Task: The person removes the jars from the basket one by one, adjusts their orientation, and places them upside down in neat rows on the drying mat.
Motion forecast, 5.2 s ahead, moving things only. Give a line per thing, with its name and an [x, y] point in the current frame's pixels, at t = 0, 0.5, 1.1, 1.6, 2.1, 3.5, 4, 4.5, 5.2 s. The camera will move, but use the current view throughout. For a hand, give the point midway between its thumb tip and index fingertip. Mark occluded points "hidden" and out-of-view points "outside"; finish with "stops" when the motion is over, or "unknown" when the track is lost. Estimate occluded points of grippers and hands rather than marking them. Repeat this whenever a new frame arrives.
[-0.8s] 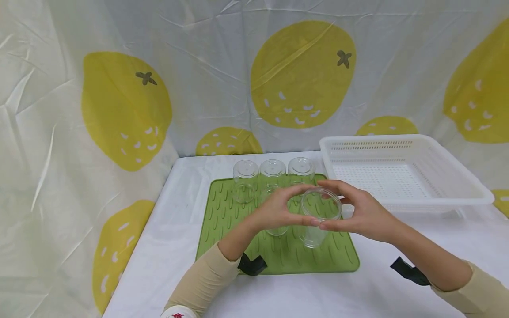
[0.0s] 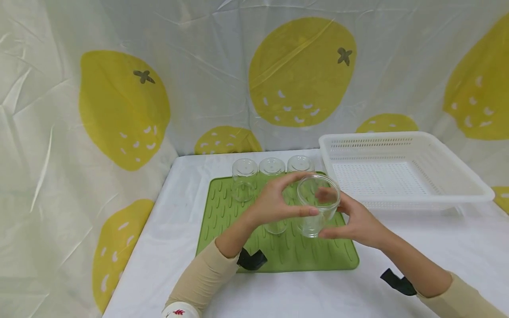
clear glass jar: [316, 206] [317, 203] [316, 203] [314, 203] [317, 201] [328, 196] [328, 194] [327, 193] [327, 189]
left hand: [322, 193] [323, 191] [316, 190] [302, 194] [299, 200] [316, 214] [321, 214] [326, 212] [313, 205]
right hand: [324, 212] [315, 220] [323, 225] [330, 216] [344, 208] [352, 185] [341, 180] [335, 179] [336, 172]

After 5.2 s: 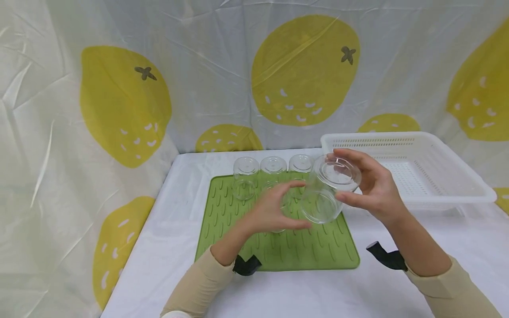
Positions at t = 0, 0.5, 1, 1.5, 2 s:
clear glass jar: [329, 189] [325, 189] [324, 192] [319, 193] [311, 198]
left hand: [315, 205] [276, 204] [246, 230] unknown
right hand: [339, 173] [335, 173] [332, 175] [328, 177] [319, 182]

